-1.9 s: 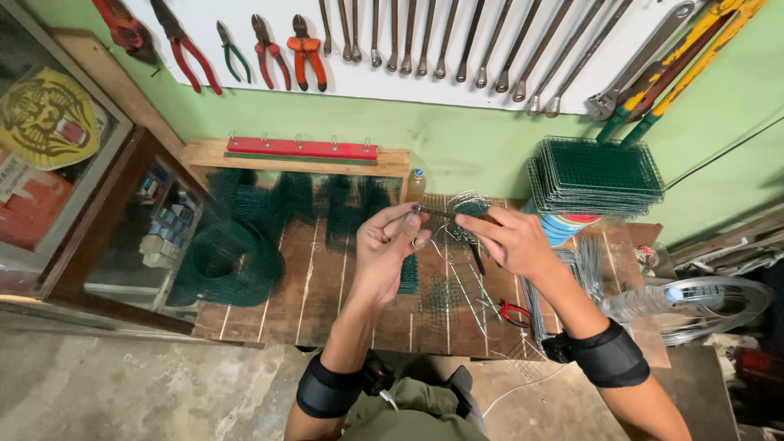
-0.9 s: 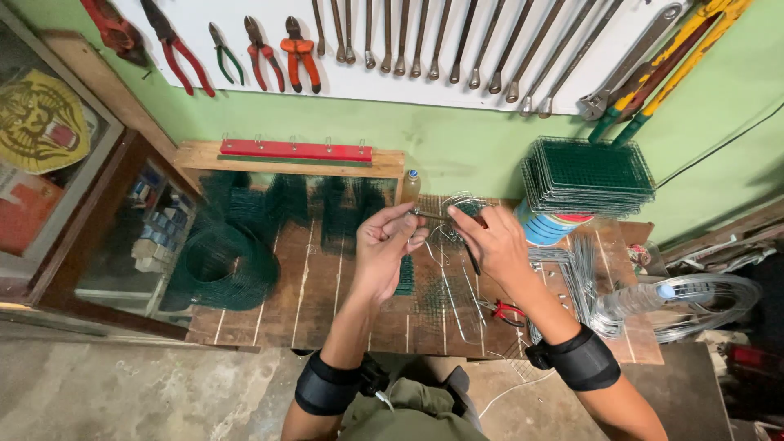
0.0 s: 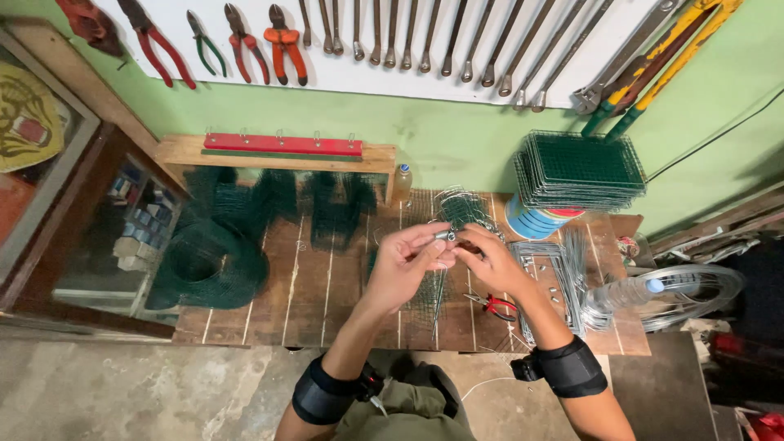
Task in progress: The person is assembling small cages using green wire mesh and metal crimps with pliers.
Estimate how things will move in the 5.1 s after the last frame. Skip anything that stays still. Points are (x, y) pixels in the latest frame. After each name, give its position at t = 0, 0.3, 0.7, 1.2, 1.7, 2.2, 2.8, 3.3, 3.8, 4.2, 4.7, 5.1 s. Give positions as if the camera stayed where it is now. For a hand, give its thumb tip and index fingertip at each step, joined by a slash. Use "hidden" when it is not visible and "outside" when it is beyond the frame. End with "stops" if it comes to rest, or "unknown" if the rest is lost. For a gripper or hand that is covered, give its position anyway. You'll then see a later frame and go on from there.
orange and black screwdriver: (466, 246) (475, 253) (467, 280) (455, 301) stops
red-handled needle-nose pliers: (495, 306) (495, 306) (495, 306) (487, 297) (488, 307) (523, 246) (532, 230) (537, 232) (541, 233) (546, 232) (550, 225) (539, 219)
mesh flap with coiled wire frame: (435, 276) (451, 263) (476, 248) (482, 252) (493, 259) (506, 268) (516, 276) (519, 279) (526, 284) (530, 287) (530, 289) (521, 287)
left hand: (439, 243)/(448, 223) (453, 224)/(458, 204) (469, 218)/(468, 199) (472, 221)/(467, 202) (476, 226)/(474, 207) (488, 233)/(487, 213) (491, 236)/(490, 216) (492, 238)/(493, 220) (499, 244)/(502, 223) (508, 248)/(512, 229) (511, 249)/(515, 231) (501, 246)/(504, 228)
right hand: (457, 251)/(456, 240) (462, 257)/(464, 237) (458, 296)/(456, 280) (483, 304)/(482, 287) (477, 316)/(491, 288) (503, 246)/(513, 237) (505, 230)/(508, 206) (506, 232)/(511, 210) (503, 231)/(517, 215) (504, 227)/(521, 213) (501, 205)/(521, 203) (503, 202)/(514, 198)

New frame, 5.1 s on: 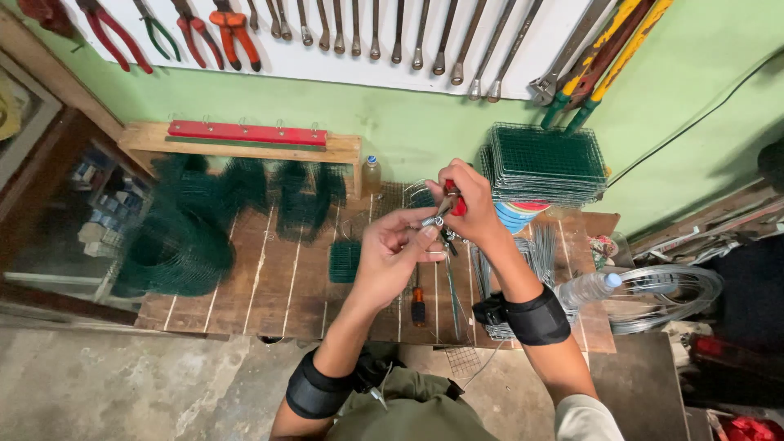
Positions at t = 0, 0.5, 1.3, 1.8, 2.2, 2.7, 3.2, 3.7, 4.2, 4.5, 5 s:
red-handled needle-nose pliers: (452, 200) (449, 223) (451, 213) (466, 214) (465, 203) (447, 211) (436, 214) (420, 211) (403, 219) (405, 225) (408, 225)
mesh flap with coiled wire frame: (450, 272) (440, 254) (453, 265) (466, 271) (465, 273) (439, 236) (428, 230) (356, 171) (313, 182) (303, 189) (304, 199)
left hand: (430, 230)/(437, 213) (416, 219)/(415, 199) (420, 222)/(422, 204) (439, 233)/(446, 213) (444, 234)/(451, 214) (419, 200)/(416, 181) (403, 201)/(403, 188) (353, 213)/(353, 204) (304, 218)/(295, 212) (301, 222)/(291, 213) (305, 231)/(298, 222)
right hand: (442, 189)/(448, 184) (435, 227)/(435, 198) (444, 214)/(445, 190) (451, 212)/(465, 198) (456, 173)/(465, 181) (434, 210)/(446, 194) (420, 209)/(421, 189) (384, 202)/(393, 186) (314, 227)/(333, 193) (319, 224)/(337, 203) (315, 225)/(341, 207)

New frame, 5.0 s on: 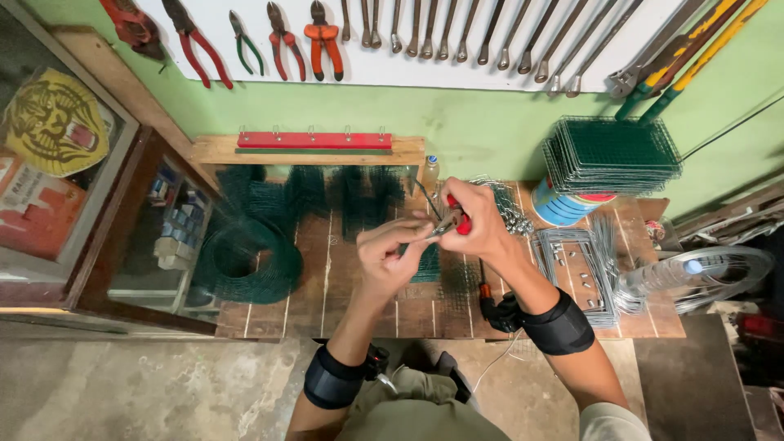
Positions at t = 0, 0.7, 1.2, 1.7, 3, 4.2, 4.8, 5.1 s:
red-handled needle-nose pliers: (457, 217) (480, 221) (496, 285) (513, 278) stops
mesh flap with coiled wire frame: (429, 202) (424, 214) (458, 207) (533, 163) (489, 167) hidden hidden hidden
left hand: (429, 233)/(426, 225) (407, 191)/(401, 171) (421, 185)/(416, 174) (503, 189)/(491, 196) (483, 196)/(478, 185) (567, 196)/(556, 178) (640, 293)/(636, 280) (666, 303)/(652, 283)
right hand: (429, 226)/(457, 208) (465, 217)/(473, 214) (496, 265)/(492, 268) (541, 213)/(514, 187) (500, 187)/(504, 175) (615, 206)/(631, 186) (692, 298)/(693, 285) (699, 301)/(698, 288)

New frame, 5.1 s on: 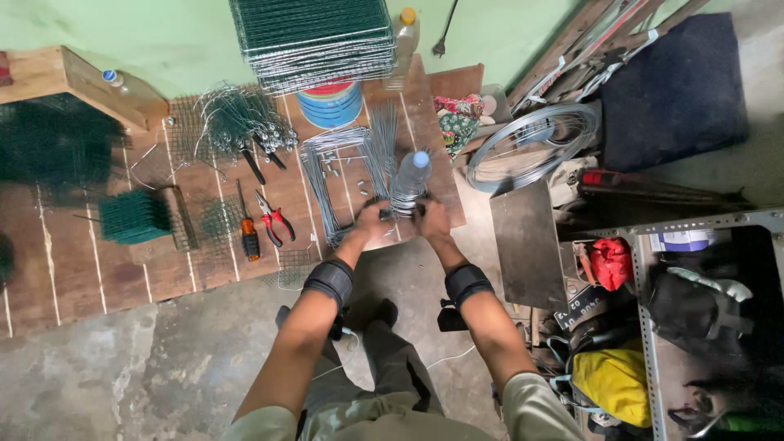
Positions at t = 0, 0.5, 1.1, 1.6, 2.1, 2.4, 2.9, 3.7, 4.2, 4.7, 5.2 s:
long bent silver wire: hidden (397, 209) (391, 206) (344, 197) (178, 223) (72, 252) outside outside outside outside outside
small green mesh piece: hidden hidden hidden hidden hidden hidden hidden hidden (137, 257) (94, 250) (36, 234)
left hand: (396, 220)/(388, 202) (390, 218)/(383, 201) (380, 201)/(375, 195) (342, 203)/(339, 186) (165, 242)/(156, 216) (61, 272)/(51, 247) outside outside outside outside outside
right hand: (415, 213)/(416, 199) (415, 210)/(417, 200) (409, 198)/(411, 184) (384, 199)/(391, 178) (224, 221)/(222, 195) (129, 247)/(119, 219) (33, 261)/(28, 222) (149, 275)/(138, 229) (154, 272)/(143, 240) (105, 259)/(88, 232) (49, 220)/(37, 219)

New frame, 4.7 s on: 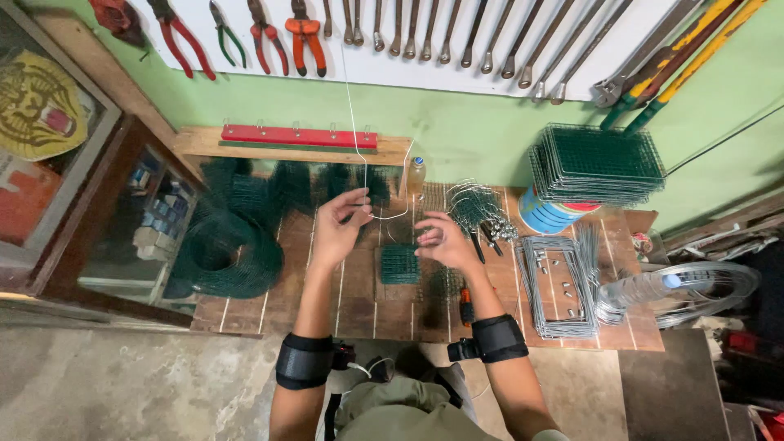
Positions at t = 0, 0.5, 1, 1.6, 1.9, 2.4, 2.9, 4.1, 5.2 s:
long bent silver wire: (366, 187) (400, 194) (411, 207) (410, 207) (408, 209) (406, 211) (400, 210) (406, 194) (400, 192)
small green mesh piece: (412, 243) (455, 220) (441, 196) (438, 211) (433, 214) (431, 216) (427, 214) (421, 203) (415, 211)
left hand: (367, 209)/(367, 190) (396, 212)/(397, 189) (404, 226)/(407, 204) (398, 223)/(399, 197) (397, 224)/(404, 205) (392, 214)/(400, 198) (403, 220)/(397, 194) (425, 228)/(387, 178) (416, 231)/(397, 183)
right hand: (416, 252)/(414, 228) (465, 212)/(471, 209) (467, 220)/(464, 197) (453, 220)/(467, 193) (451, 219)/(460, 197) (450, 219)/(454, 206) (445, 220)/(449, 206) (455, 211)/(452, 205) (452, 216)/(451, 202)

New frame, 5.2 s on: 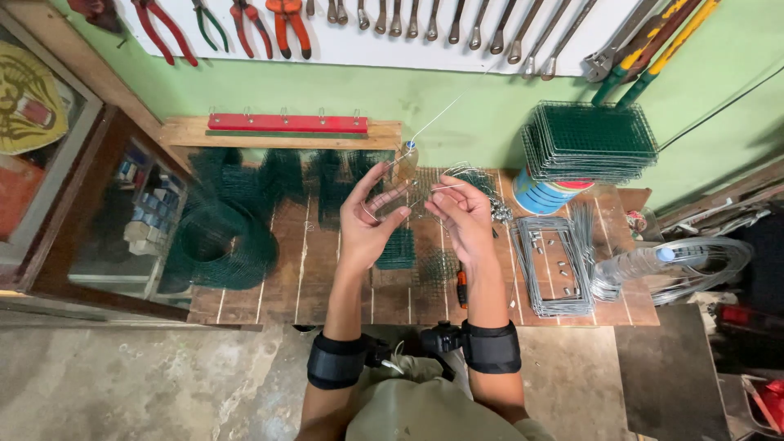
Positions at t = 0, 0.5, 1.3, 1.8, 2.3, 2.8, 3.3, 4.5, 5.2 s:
red-handled needle-nose pliers: (489, 277) (489, 277) (489, 277) (489, 277) (489, 277) (481, 267) (475, 267) (532, 188) (536, 191)
long bent silver wire: (387, 174) (387, 173) (387, 171) (388, 169) (407, 161) (435, 143) (441, 142) (460, 155) (459, 158)
small green mesh piece: (403, 192) (403, 194) (399, 195) (397, 196) (413, 187) (439, 161) (442, 158) (464, 169) (462, 173)
left hand: (405, 212)/(383, 165) (404, 211)/(379, 164) (400, 213)/(374, 161) (403, 214)/(378, 162) (418, 206)/(395, 157) (448, 185)/(427, 138) (454, 185)/(430, 139) (474, 193)/(450, 155) (472, 195)/(450, 158)
right hand: (441, 196)/(439, 182) (436, 196)/(432, 182) (440, 203)/(425, 189) (442, 198)/(429, 188) (465, 191)/(469, 174) (460, 286)/(471, 260) (469, 279)/(473, 267) (510, 193)/(502, 187) (511, 192)/(505, 191)

